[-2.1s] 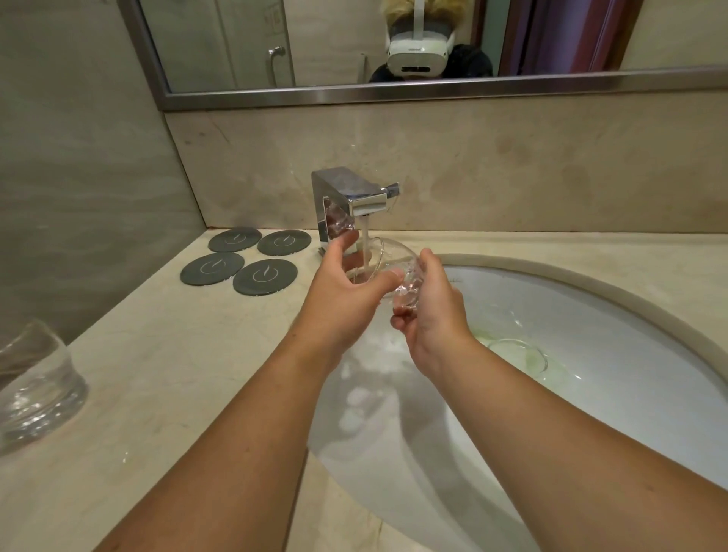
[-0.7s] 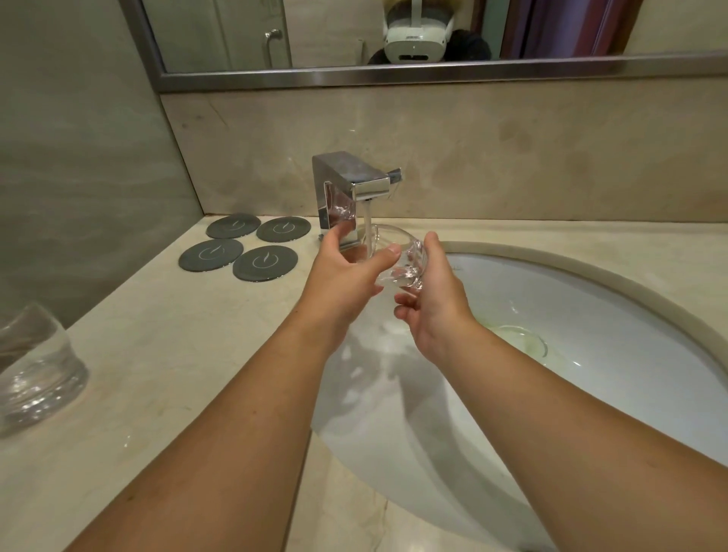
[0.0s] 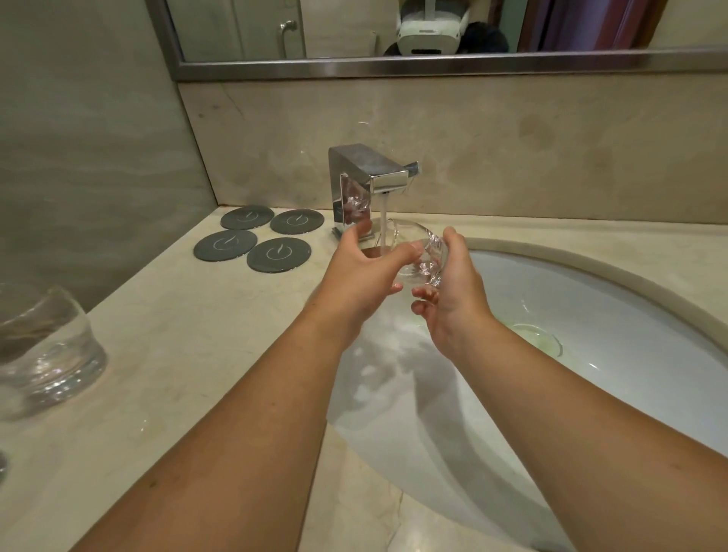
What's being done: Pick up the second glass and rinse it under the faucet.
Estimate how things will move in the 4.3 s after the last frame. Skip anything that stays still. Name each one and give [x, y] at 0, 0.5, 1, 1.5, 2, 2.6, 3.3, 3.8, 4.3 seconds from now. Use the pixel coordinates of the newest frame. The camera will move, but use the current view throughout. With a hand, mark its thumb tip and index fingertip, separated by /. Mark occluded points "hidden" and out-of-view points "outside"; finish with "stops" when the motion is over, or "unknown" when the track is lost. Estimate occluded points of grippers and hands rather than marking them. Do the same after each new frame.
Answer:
clear drinking glass: [409, 253] [407, 258] [413, 251] [413, 251] [407, 254] [414, 252] [410, 258] [403, 266] [409, 278]
left hand: [424, 250]/[376, 225] [421, 239]/[373, 231] [444, 251]/[380, 213] [435, 254]/[381, 203] [422, 239]/[372, 218] [427, 232]/[366, 216] [377, 251]/[379, 254] [401, 232]/[393, 246] [418, 267]/[410, 263]
right hand: [441, 234]/[418, 252] [434, 239]/[426, 242] [436, 233]/[421, 251] [439, 233]/[412, 252] [434, 230]/[419, 245] [431, 220]/[431, 240] [392, 231]/[430, 222] [422, 217]/[432, 243] [426, 213]/[444, 238]

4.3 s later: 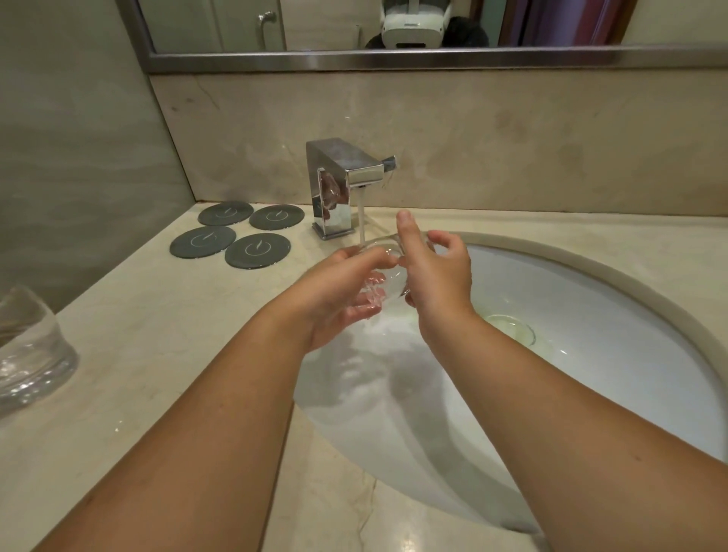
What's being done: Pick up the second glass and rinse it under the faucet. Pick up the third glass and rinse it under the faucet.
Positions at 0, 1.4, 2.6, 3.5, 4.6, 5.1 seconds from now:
clear drinking glass: [384, 271] [498, 384] hidden [487, 430] stops
clear drinking glass: hidden hidden outside outside [333, 241] [355, 240]
left hand: [395, 261]/[389, 257] [547, 401]/[493, 312] [331, 381]/[297, 294] outside [343, 236]/[310, 245] [349, 268]/[341, 242]
right hand: [403, 207]/[422, 231] [583, 227]/[544, 255] [334, 322]/[328, 277] outside [337, 234]/[322, 258] [337, 260]/[363, 229]

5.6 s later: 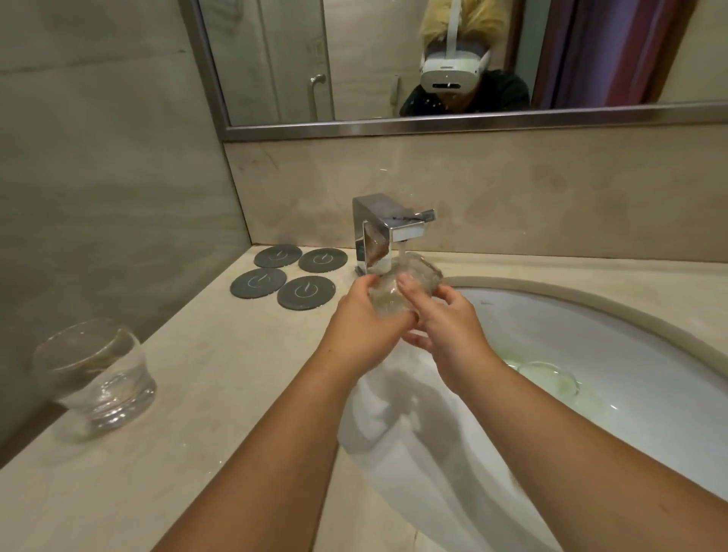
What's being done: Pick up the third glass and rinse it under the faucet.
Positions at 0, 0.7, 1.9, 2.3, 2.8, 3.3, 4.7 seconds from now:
clear drinking glass: [404, 285] [402, 289] [413, 285] [417, 286] stops
left hand: [419, 310]/[384, 273] [417, 290]/[387, 259] [438, 289]/[393, 257] [426, 289]/[391, 250] [434, 285]/[387, 253] [431, 282]/[386, 251] [409, 264]/[387, 254]
right hand: [395, 278]/[406, 287] [425, 261]/[416, 273] [436, 258]/[420, 279] [446, 252]/[420, 283] [445, 252]/[424, 281] [450, 250]/[421, 278] [437, 282]/[426, 294]

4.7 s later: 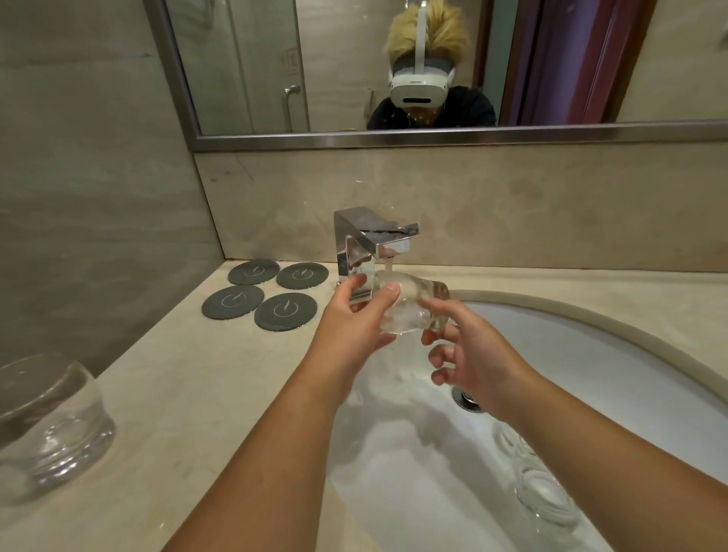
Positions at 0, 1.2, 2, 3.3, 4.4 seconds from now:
clear drinking glass: [407, 304] [393, 297] [391, 299] [397, 297] [397, 297]
left hand: [395, 281]/[371, 269] [403, 303]/[375, 266] [405, 296]/[377, 270] [411, 292]/[375, 267] [421, 301]/[385, 263]
right hand: [425, 298]/[413, 311] [417, 284]/[405, 304] [419, 283]/[406, 295] [431, 275]/[405, 304] [439, 272]/[407, 306]

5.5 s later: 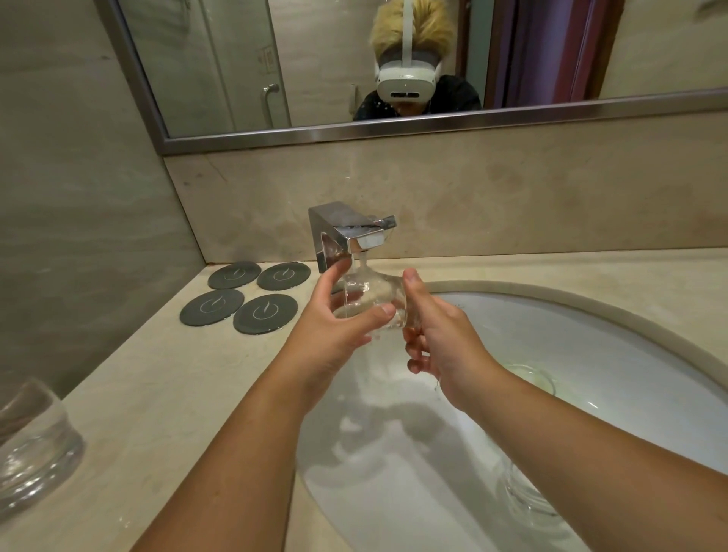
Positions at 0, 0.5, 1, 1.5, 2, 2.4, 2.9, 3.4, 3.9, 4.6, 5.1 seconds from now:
clear drinking glass: [373, 298] [373, 292] [373, 294] [368, 290] [369, 297] [373, 292] [375, 289] [375, 291] [394, 292] stops
left hand: [396, 307]/[360, 255] [394, 303]/[354, 257] [391, 300]/[356, 265] [388, 292]/[347, 262] [388, 294]/[352, 262] [394, 295]/[358, 256] [398, 300]/[355, 252] [388, 293]/[350, 264] [411, 302]/[368, 270] [410, 299]/[376, 271] [406, 280]/[370, 270]
right hand: [407, 268]/[393, 308] [401, 273]/[390, 305] [387, 280]/[390, 269] [385, 283]/[389, 263] [397, 276]/[384, 282] [408, 269]/[388, 292] [403, 270]/[395, 273] [396, 277]/[385, 292] [432, 262]/[402, 309] [434, 257]/[396, 299] [428, 261]/[392, 291]

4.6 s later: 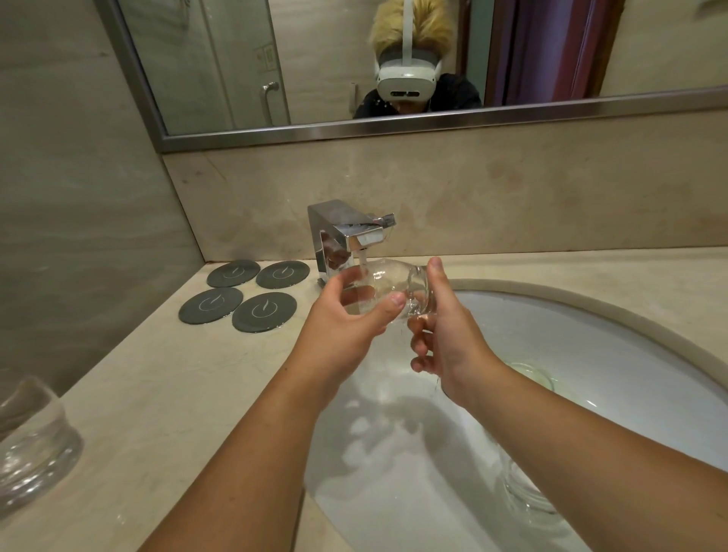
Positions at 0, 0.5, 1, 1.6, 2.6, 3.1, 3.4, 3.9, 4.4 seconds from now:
left hand: [409, 297]/[375, 269] [405, 278]/[369, 268] [407, 273]/[373, 275] [408, 285]/[383, 269] [407, 285]/[382, 272] [400, 279]/[385, 280] [407, 288]/[379, 271] [411, 274]/[376, 282] [412, 310]/[390, 278]
right hand: [434, 255]/[395, 298] [427, 259]/[391, 289] [420, 269]/[394, 285] [425, 271]/[397, 288] [430, 261]/[400, 281] [417, 272]/[401, 290] [428, 260]/[392, 291] [418, 274]/[398, 288] [430, 272]/[402, 305]

